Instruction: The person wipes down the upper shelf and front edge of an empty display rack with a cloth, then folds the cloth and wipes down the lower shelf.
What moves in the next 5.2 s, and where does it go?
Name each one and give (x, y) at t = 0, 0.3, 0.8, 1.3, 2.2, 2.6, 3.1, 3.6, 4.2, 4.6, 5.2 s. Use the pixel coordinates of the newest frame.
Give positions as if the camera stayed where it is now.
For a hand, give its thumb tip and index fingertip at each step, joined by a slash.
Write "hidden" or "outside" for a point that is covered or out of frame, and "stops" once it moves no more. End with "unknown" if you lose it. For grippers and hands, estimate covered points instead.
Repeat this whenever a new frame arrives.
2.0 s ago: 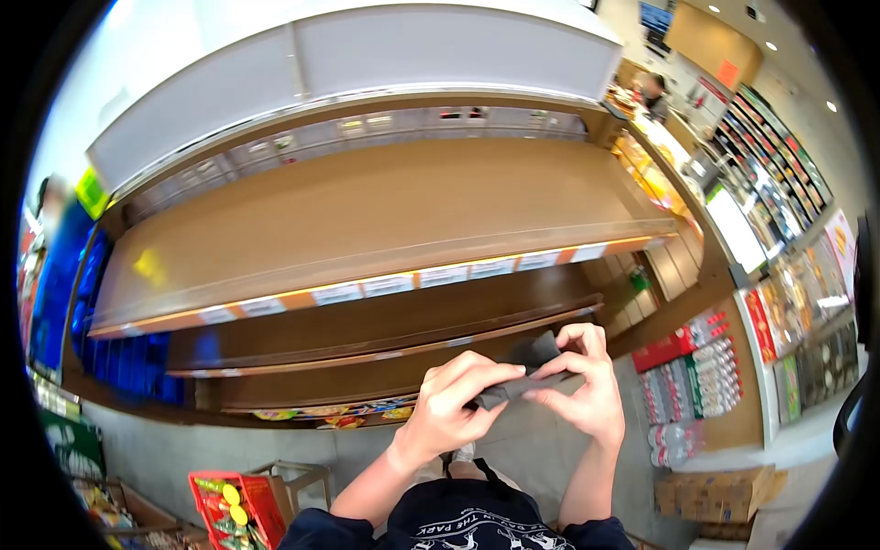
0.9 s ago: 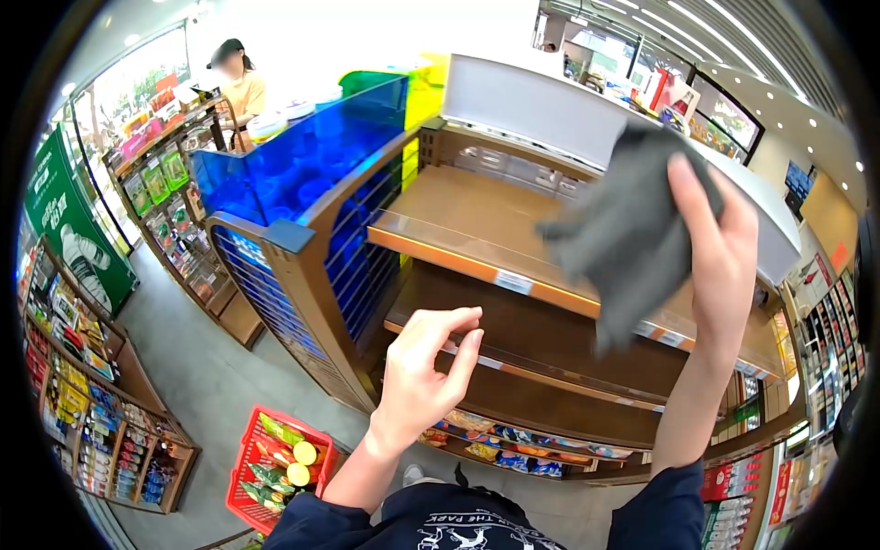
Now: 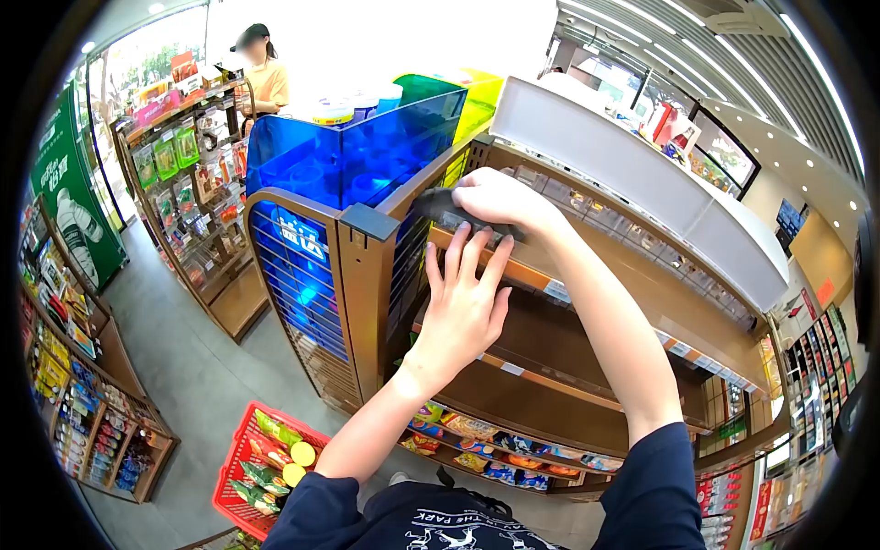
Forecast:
dark gray cleaning cloth: (454, 213) (448, 213) (467, 228) (479, 232) (512, 232) (517, 233) (526, 237) (533, 238) (547, 242) (548, 245) (561, 251)
left hand: (501, 291)/(508, 242) (495, 291)/(504, 241) (483, 249)/(458, 193) (484, 251)/(460, 197) (500, 262)/(489, 220) (499, 260)/(489, 234) (502, 260)/(502, 240) (504, 259)/(510, 242) (504, 259)/(524, 247) (511, 268)/(529, 248) (537, 288)/(546, 259)
right hand: (459, 201)/(457, 205) (435, 197)/(454, 214) (449, 201)/(460, 218) (471, 202)/(472, 188) (568, 311)/(593, 275) (567, 312)/(593, 274) (564, 311)/(592, 272) (594, 320)/(622, 285) (598, 318)/(635, 293) (609, 320)/(646, 303) (608, 317)/(645, 305)

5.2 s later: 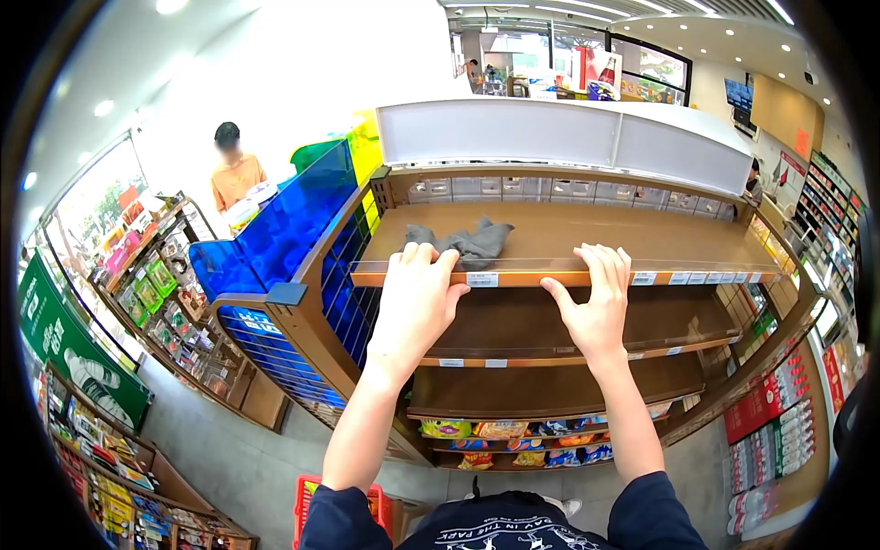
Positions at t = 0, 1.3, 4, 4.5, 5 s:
right hand: (547, 281)/(580, 253) (613, 269)/(622, 256) (631, 274)/(624, 258) stops

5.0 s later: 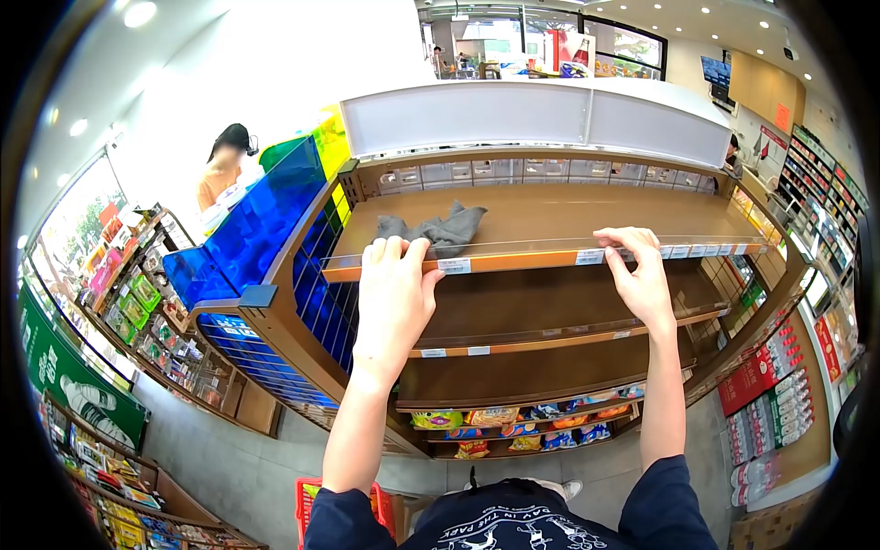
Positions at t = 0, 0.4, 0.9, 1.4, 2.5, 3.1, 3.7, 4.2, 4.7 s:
dark gray cleaning cloth: (440, 230) (440, 230) (455, 228) (468, 227) (482, 228) (490, 227) (511, 226) (523, 226) (530, 224)
right hand: (608, 252)/(600, 236) (602, 257)/(598, 239) (601, 256)/(597, 238) (600, 256)/(598, 239) (601, 256)/(598, 239) (600, 257)/(597, 238) (600, 258)/(597, 239) (602, 260)/(607, 231) (632, 263)/(643, 235)

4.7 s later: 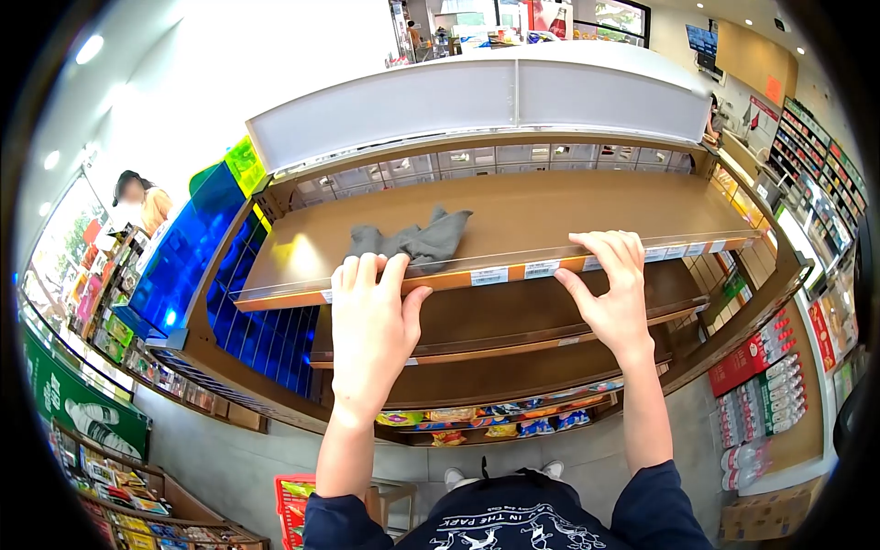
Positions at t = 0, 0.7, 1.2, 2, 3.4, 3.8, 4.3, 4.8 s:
dark gray cleaning cloth: (418, 242) (476, 233) (483, 232) (502, 229) (519, 229) (534, 228) (546, 226) (545, 228)
left hand: (420, 289)/(405, 263) (484, 289)/(468, 257) (494, 287)/(477, 255) (512, 283)/(498, 253) (529, 280)/(514, 250) (546, 278)/(529, 249) (557, 275)/(539, 250) (557, 275)/(541, 248)
right hand: (561, 274)/(575, 240) (560, 274)/(576, 241) (559, 273)/(575, 241) (561, 274)/(578, 240) (611, 267)/(643, 236) (610, 266)/(645, 236) (611, 266)/(645, 237) (659, 248)/(672, 234)

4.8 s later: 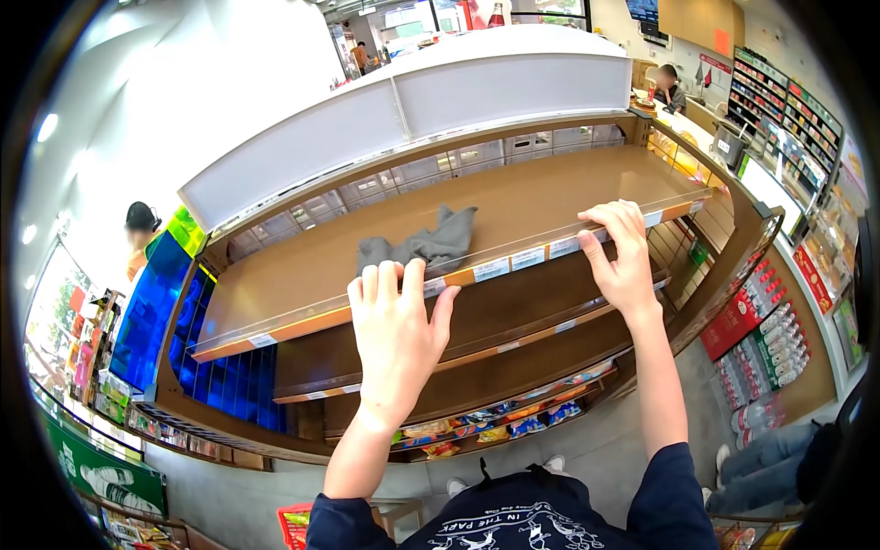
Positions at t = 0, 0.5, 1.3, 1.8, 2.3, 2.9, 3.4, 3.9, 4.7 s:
dark gray cleaning cloth: (426, 246) (428, 247) (453, 237) (488, 227) (540, 213) (526, 218) (522, 223) (518, 229) (562, 209)
left hand: (451, 291)/(423, 268) (449, 291)/(427, 265) (474, 285)/(453, 258) (504, 278)/(486, 248) (554, 262)/(538, 231) (540, 262)/(527, 236) (544, 268)/(532, 239) (530, 261)/(520, 250) (588, 254)/(563, 233)
right hand: (572, 237)/(586, 218) (549, 254)/(584, 224) (548, 254)/(584, 225) (548, 250)/(583, 225) (558, 246)/(580, 220) (560, 247)/(578, 217) (618, 224)/(624, 207) (651, 216)/(646, 206) (636, 217)/(640, 205)

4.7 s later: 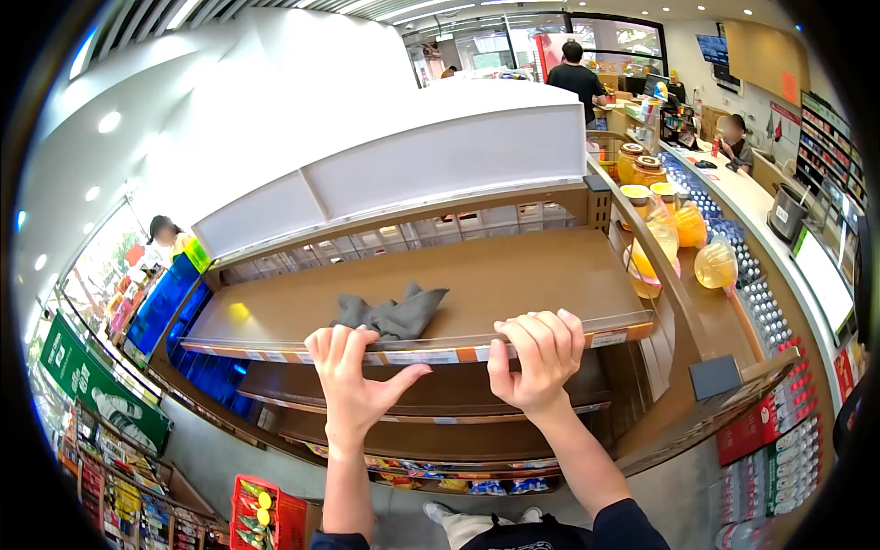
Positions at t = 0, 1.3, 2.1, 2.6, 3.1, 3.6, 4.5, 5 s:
dark gray cleaning cloth: (393, 316) (426, 313) (416, 314) (427, 313) (468, 308) (483, 306) (533, 296) (547, 298)
left hand: (425, 366)/(374, 343) (452, 365)/(410, 345) (454, 365)/(409, 342) (455, 362)/(421, 346) (496, 354)/(461, 350) (510, 355)/(477, 347) (547, 346)/(536, 335) (530, 334)/(531, 318)
right hand: (496, 339)/(502, 325) (500, 394)/(505, 345) (503, 378)/(506, 346) (499, 382)/(502, 344) (505, 392)/(511, 341) (546, 377)/(566, 315) (547, 384)/(569, 317) (512, 417)/(539, 351)

